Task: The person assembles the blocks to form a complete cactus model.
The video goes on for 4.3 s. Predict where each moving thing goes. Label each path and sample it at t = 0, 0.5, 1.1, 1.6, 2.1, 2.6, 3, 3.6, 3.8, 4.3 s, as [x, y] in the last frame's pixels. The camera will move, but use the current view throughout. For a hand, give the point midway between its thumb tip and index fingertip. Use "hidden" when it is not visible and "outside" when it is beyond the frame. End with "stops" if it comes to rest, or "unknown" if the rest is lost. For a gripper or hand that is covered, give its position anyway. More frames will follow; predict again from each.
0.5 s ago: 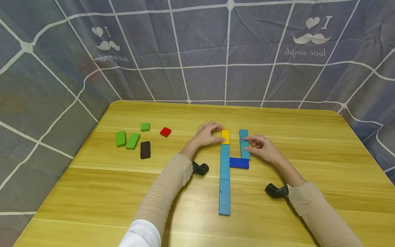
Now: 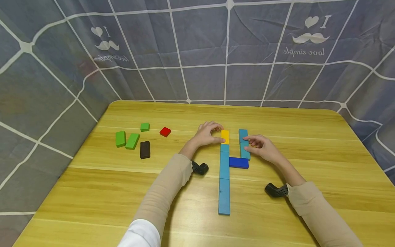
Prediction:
dark brown rectangular block: [145, 150] [145, 150] [145, 150] [145, 150] [145, 150] [145, 149] [144, 148] [164, 137] [179, 131] [203, 125]
left hand: [222, 135] [214, 130] [176, 139] [152, 146] [143, 148] [141, 149] [141, 149] [161, 137] [176, 132] [201, 126]

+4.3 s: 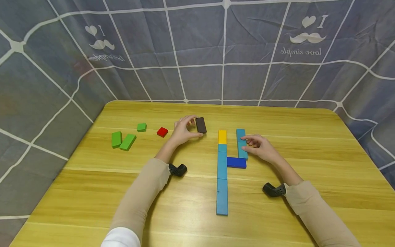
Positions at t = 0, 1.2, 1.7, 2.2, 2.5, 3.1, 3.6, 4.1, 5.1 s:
dark brown rectangular block: [201, 125] [218, 122] [220, 123] stops
left hand: [199, 126] [215, 121] [216, 119] [219, 120] [219, 121] [218, 122] [215, 118] [195, 120] [158, 130]

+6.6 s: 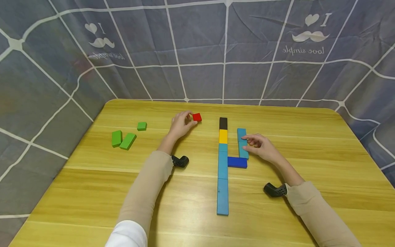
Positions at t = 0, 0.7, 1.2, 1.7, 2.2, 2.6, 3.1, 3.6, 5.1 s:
small red square block: [197, 117] [211, 115] [214, 114] [216, 114] [217, 114] [222, 113] stops
left hand: [193, 118] [208, 115] [211, 114] [212, 113] [219, 116] [222, 117] [223, 117] [223, 118] [207, 111]

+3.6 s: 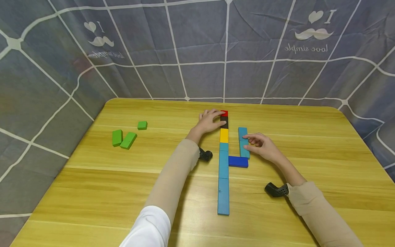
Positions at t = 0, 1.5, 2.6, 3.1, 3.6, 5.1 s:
green rectangular block: [129, 140] [129, 140] [129, 140] [129, 140] [128, 141] [189, 136]
left hand: [224, 117] [207, 110] [133, 133] [124, 142] [124, 144] [183, 138]

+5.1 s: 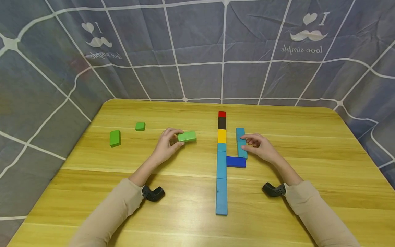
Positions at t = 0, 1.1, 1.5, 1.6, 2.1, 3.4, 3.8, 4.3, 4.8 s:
green rectangular block: [187, 137] [209, 143] stops
green rectangular block: [115, 138] [115, 138] [115, 138] [115, 138] [115, 138] [115, 138] [115, 138] [116, 136] [145, 125]
left hand: [181, 138] [204, 143] [204, 143] [204, 142] [186, 131] [112, 135] [112, 137] [113, 135] [143, 126]

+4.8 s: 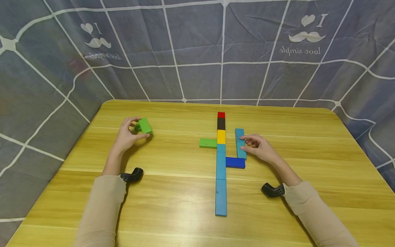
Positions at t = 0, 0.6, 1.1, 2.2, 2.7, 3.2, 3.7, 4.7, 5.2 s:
green rectangular block: [144, 126] [189, 125] [201, 128] [203, 131] stops
left hand: [143, 127] [187, 125] [199, 127] [199, 127] [200, 128] [199, 129] [198, 126] [138, 124] [135, 127]

